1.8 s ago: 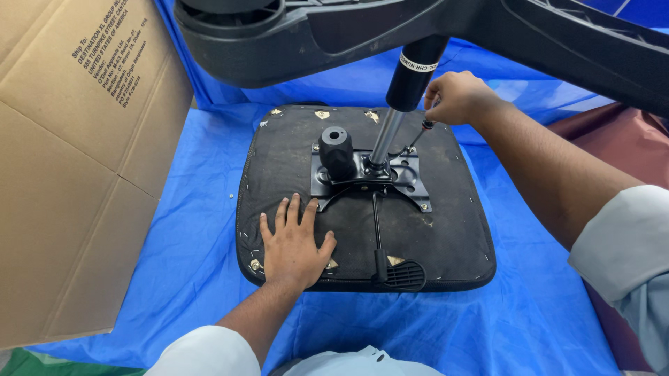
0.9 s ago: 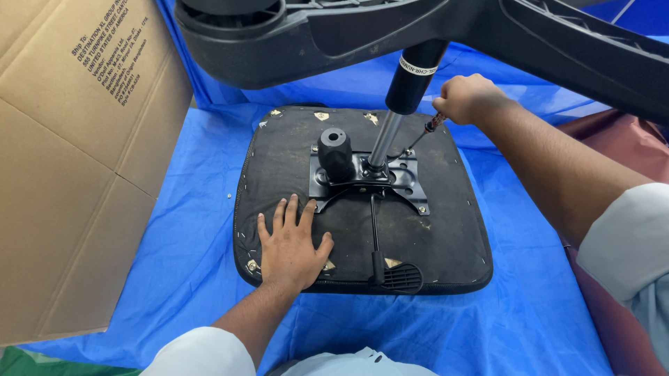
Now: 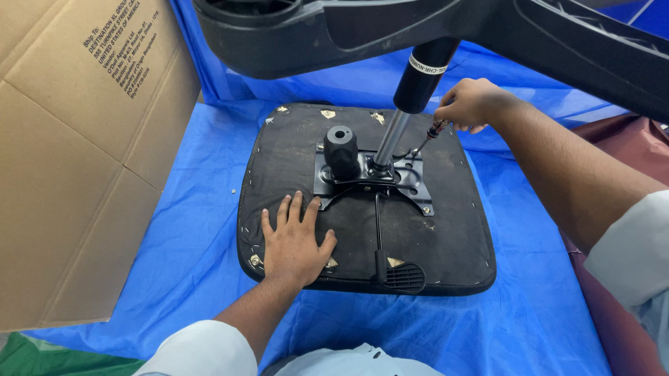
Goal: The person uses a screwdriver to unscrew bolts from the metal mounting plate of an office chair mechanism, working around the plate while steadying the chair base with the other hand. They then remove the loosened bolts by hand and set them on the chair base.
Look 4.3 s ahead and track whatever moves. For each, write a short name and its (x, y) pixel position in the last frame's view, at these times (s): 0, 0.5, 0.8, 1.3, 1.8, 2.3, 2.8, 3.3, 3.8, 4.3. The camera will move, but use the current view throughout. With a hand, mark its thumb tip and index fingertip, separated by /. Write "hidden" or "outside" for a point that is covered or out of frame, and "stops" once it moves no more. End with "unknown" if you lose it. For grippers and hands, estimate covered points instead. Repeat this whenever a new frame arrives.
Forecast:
screwdriver with red and black handle: (436, 128) (441, 123) (445, 119) (439, 123) (438, 124) (436, 120) (438, 118) (466, 120) (453, 207) (455, 207)
right hand: (437, 118)/(442, 119) (444, 111)/(451, 112) (448, 106)/(454, 108) (444, 110)/(450, 112) (442, 118)/(449, 113) (430, 105)/(448, 100) (437, 103)/(449, 87) (469, 117)/(486, 111) (453, 223)/(470, 220) (425, 154)/(419, 143)

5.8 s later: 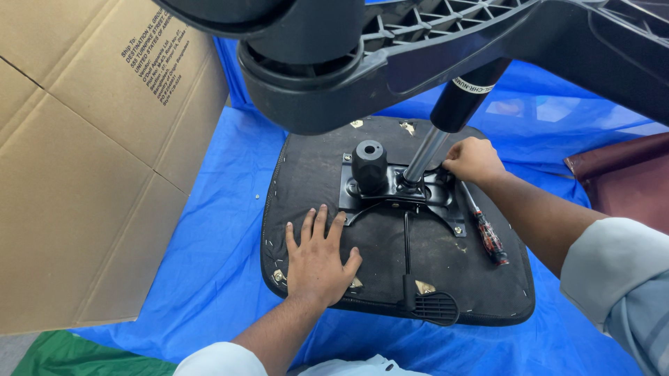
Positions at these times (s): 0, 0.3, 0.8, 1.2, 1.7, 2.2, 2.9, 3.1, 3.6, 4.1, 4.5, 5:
screwdriver with red and black handle: (483, 227) (483, 227) (483, 227) (483, 227) (483, 227) (483, 227) (483, 227) (483, 227) (483, 227) (483, 227) (483, 227) (512, 217)
metal bolt: (445, 166) (446, 166) (446, 166) (446, 166) (444, 167) hidden hidden hidden (461, 185) (434, 248) (434, 229) (434, 229)
right hand: (447, 166)/(451, 161) (450, 169)/(449, 161) (453, 167)/(450, 162) (452, 169)/(450, 161) (448, 166)/(456, 158) (446, 168)/(451, 163) (446, 172)/(449, 165) (448, 167)/(448, 160) (465, 192)/(469, 187) (433, 255)/(436, 244) (475, 251)/(490, 218) (524, 222)/(531, 215)

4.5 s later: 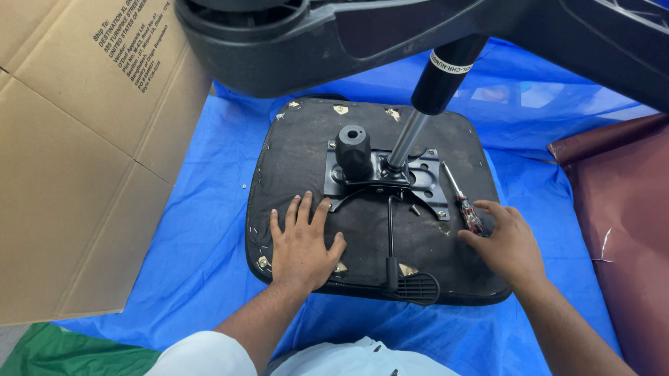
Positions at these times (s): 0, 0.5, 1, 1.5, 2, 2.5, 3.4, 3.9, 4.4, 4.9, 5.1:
screwdriver with red and black handle: (466, 210) (497, 196) (502, 195) (497, 193) (490, 191) (497, 184) (489, 188) (484, 191) (475, 190) stops
right hand: (462, 233)/(477, 200) (509, 202)/(517, 195) (521, 182)/(526, 182) (511, 180)/(516, 181) (503, 178)/(511, 177) (513, 170)/(519, 169) (504, 173)/(510, 171) (497, 176)/(504, 172) (473, 183)/(503, 159) (479, 158)/(491, 159) (477, 165)/(493, 154)

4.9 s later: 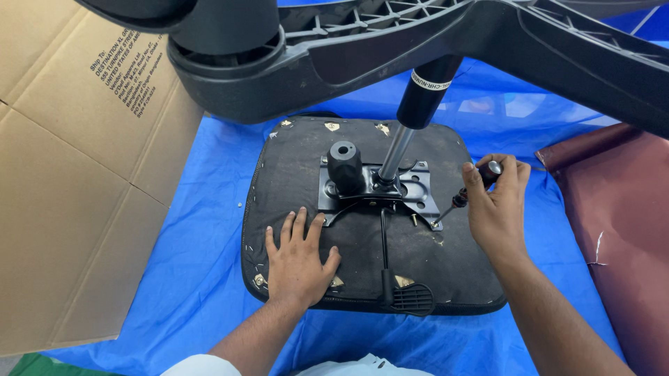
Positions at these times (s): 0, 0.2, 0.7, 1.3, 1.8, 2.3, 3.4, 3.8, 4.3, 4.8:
screwdriver with red and black handle: (464, 195) (463, 197) (463, 201) (455, 192) hidden hidden (432, 212) (429, 210) (431, 213) (434, 219)
right hand: (467, 169)/(479, 168) (465, 175)/(480, 164) (462, 174)/(478, 175) (443, 190)/(447, 179) (431, 217)/(433, 195) (427, 233)/(432, 222) stops

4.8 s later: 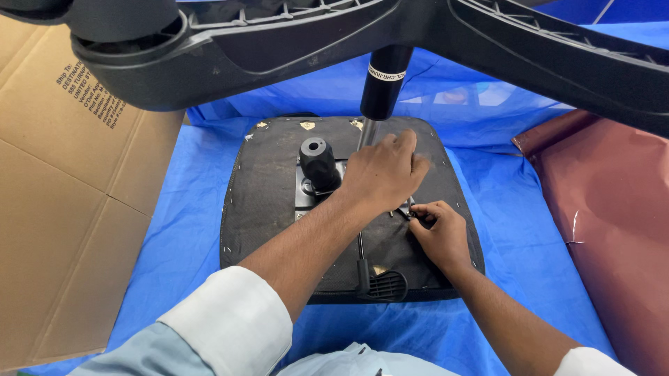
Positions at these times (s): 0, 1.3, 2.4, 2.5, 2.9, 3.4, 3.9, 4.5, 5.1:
metal bolt: (411, 217) hidden hidden hidden hidden hidden (398, 204) (404, 208) (411, 214)
left hand: (420, 156)/(405, 159) (432, 156)/(414, 157) (430, 161)/(420, 159) (429, 165)/(420, 161) (415, 166)/(409, 156) (424, 161)/(413, 156) (413, 148)/(402, 148) (431, 158)/(417, 154) (430, 151)/(415, 150)
right hand: (412, 221)/(412, 207) (412, 217)/(414, 211) (408, 217)/(412, 208) (405, 215)/(410, 206) (403, 210)/(405, 201) (402, 212)/(404, 200) (402, 211)/(402, 202) (401, 213)/(403, 202) (411, 219)/(412, 210)

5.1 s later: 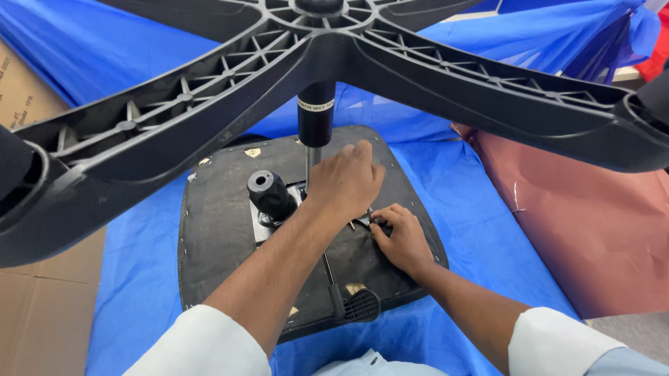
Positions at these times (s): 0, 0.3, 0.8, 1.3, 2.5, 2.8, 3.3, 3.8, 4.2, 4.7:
left hand: (376, 161)/(362, 161) (375, 158)/(361, 164) (384, 166)/(369, 163) (386, 168)/(376, 164) (396, 171)/(382, 167) (405, 178)/(390, 175) (401, 166)/(391, 159) (394, 162)/(378, 156) (397, 163)/(378, 161) (396, 162)/(383, 157)

